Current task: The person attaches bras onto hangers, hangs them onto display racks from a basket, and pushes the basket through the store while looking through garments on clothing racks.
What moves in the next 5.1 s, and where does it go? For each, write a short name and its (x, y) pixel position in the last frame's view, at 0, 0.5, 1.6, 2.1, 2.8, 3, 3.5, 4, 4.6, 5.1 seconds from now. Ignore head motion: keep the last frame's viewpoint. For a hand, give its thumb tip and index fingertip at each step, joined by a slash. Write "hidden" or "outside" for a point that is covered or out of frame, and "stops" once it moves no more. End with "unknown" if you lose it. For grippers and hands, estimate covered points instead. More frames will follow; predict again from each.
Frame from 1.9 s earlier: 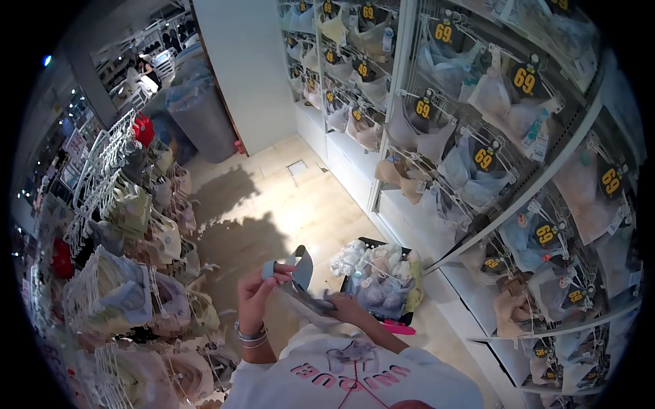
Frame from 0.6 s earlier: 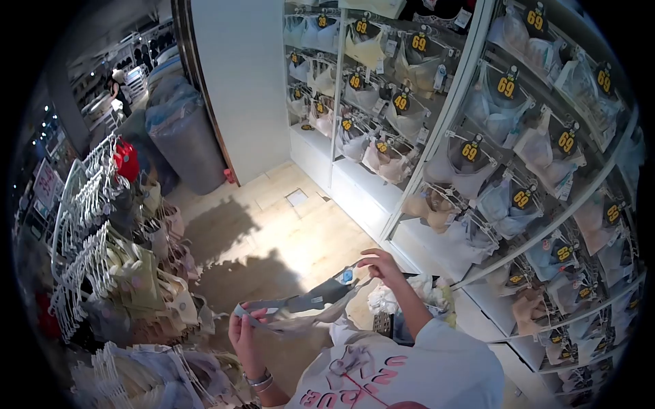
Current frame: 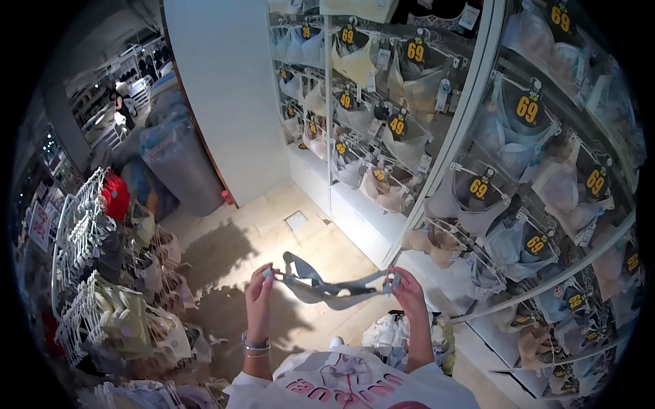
grey-blue bra: (333, 292) (328, 274) (225, 191) (246, 165) (288, 141) (303, 146) (322, 122) (325, 113) (329, 116) (326, 118)
left hand: (270, 277)/(275, 270) (278, 248)/(278, 225) (198, 194)/(195, 178) (219, 163)/(218, 151) (271, 131)/(273, 123) (287, 129)/(290, 124) (307, 111)/(311, 106) (318, 94)/(319, 93) (323, 89)/(323, 88) (320, 98)/(322, 97)
right hand: (396, 287)/(397, 268) (393, 263)/(391, 255) (270, 166)/(270, 164) (292, 151)/(292, 149) (322, 150)/(324, 149) (338, 156)/(341, 156) (359, 121)/(360, 122) (370, 108)/(371, 109) (370, 105)/(377, 108) (369, 103)/(374, 104)

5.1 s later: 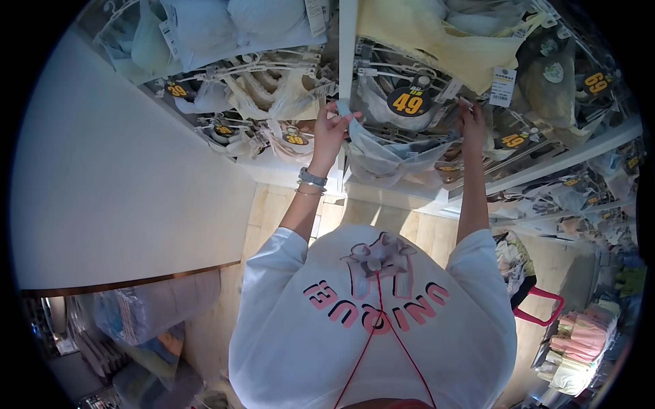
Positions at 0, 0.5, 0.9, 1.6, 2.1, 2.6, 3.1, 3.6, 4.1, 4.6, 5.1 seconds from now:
grey-blue bra: (397, 160) (395, 160) (396, 167) (401, 198) (417, 221) (386, 253) (379, 258) (396, 269) (403, 279) (401, 280) (418, 277)
white plastic hanger: hidden (433, 87) (444, 97) (443, 149) (432, 176) (395, 195) (390, 221) (391, 247) (407, 287) (408, 283) (423, 274)
left hand: (349, 116)/(341, 107) (343, 111)/(334, 102) (342, 114)/(332, 106) (364, 157)/(354, 141) (379, 173)/(384, 173) (351, 185)/(351, 192) (345, 187)/(344, 183) (360, 186)/(370, 194) (416, 245)/(413, 252) (413, 244)/(412, 248) (427, 262)/(423, 261)
right hand: (464, 103)/(464, 100) (466, 104)/(465, 103) (470, 126)/(470, 132) (465, 185)/(463, 186) (471, 200)/(470, 199) (439, 220)/(440, 216) (426, 253)/(431, 249) (422, 294)/(424, 280) (407, 269)/(416, 261) (414, 261)/(415, 255) (438, 256)/(435, 257)

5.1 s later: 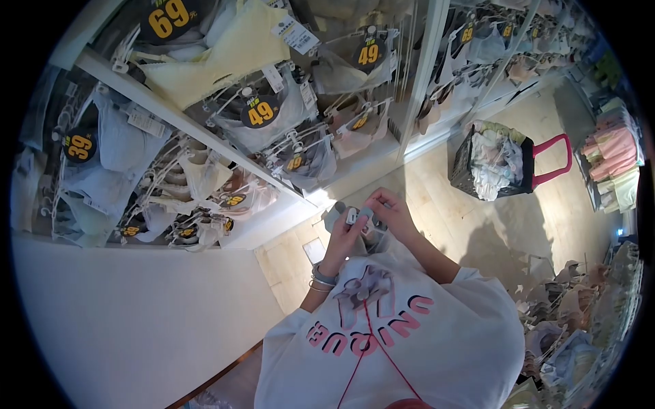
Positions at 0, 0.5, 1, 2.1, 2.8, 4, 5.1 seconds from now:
grey-blue bra: (368, 233) (370, 243) (370, 246) (372, 242) (365, 245) (369, 250) (379, 233)
white plastic hanger: (375, 227) (380, 238) (385, 243) (386, 241) (380, 242) (381, 245) (379, 224)
left hand: (365, 215)/(365, 217) (349, 223)/(352, 217) (352, 224)/(355, 218) (365, 224)/(369, 218) (356, 240)/(355, 209) (363, 236)/(366, 215) (340, 236)/(342, 231)
right hand: (368, 203)/(368, 206) (372, 213)/(375, 215) (374, 231)/(380, 236) (375, 214)/(376, 218) (364, 214)/(363, 221) (358, 225)/(355, 232) (402, 186)/(389, 181)

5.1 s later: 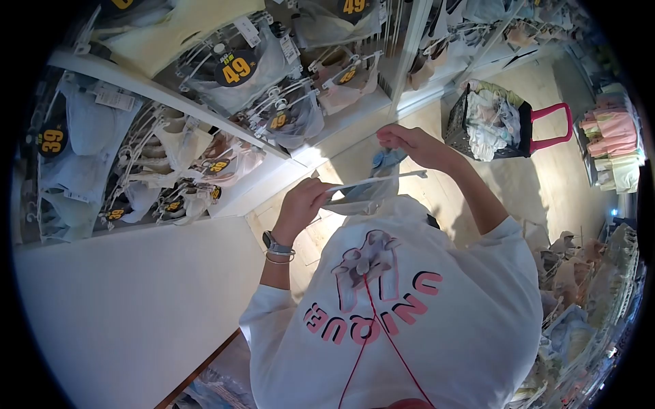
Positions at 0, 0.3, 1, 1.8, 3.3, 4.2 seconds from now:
white plastic hanger: (370, 181) (358, 190) (392, 163) (378, 171) (365, 167) (355, 183)
left hand: (328, 195)/(330, 189) (338, 198)/(336, 190) (377, 179)/(361, 175) (344, 181)/(345, 170) (338, 186)/(327, 187) (333, 197)/(329, 192)
right hand: (395, 138)/(381, 134) (388, 141)/(373, 142) (364, 141)/(357, 144) (363, 189)/(348, 179) (402, 139)/(398, 135) (405, 151)/(400, 149)

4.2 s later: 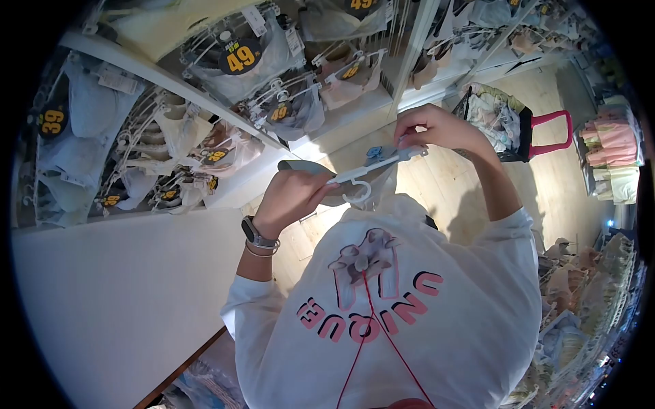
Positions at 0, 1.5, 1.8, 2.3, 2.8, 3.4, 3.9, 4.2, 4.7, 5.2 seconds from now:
grey-blue bra: (363, 182) (368, 193) (368, 194) (367, 200) (368, 195) (363, 187) (359, 173) (354, 173) (329, 161) (316, 99)
white plastic hanger: (355, 174) (360, 189) (361, 197) (356, 191) (360, 196) (352, 160) (348, 129) (348, 139) (300, 116) (298, 63)
left hand: (332, 187)/(328, 182) (332, 198)/(330, 185) (333, 202)/(333, 188) (329, 197)/(327, 182) (330, 199)/(331, 183) (320, 176)/(320, 169) (310, 156)/(310, 162) (320, 164)/(323, 167) (274, 150)/(264, 133) (288, 141)/(273, 130)
right hand: (406, 145)/(401, 143) (413, 169)/(404, 167) (409, 189)/(401, 190) (400, 184)/(393, 186) (416, 185)/(408, 185) (406, 142)/(393, 141) (389, 126)/(386, 123) (385, 132)/(390, 102) (352, 102)/(352, 101) (352, 60)/(351, 61)

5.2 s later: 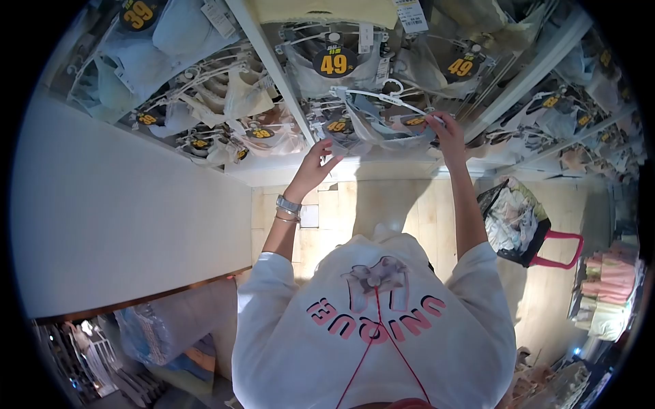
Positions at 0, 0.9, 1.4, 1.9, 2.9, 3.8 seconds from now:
grey-blue bra: (381, 135) (370, 111) (351, 100) (344, 90) stops
white plastic hanger: (385, 98) (359, 54) (343, 46) (337, 44) stops
left hand: (340, 160)/(330, 142) (335, 60)/(330, 58) (332, 61)/(332, 60) (318, 93)/(309, 89) (323, 270)/(320, 274) (315, 297)/(312, 298)
right hand: (429, 119)/(427, 119) (398, 62)/(395, 63) (369, 52)/(368, 52) (386, 73)/(403, 64) (432, 236)/(432, 240) (402, 290)/(404, 289)

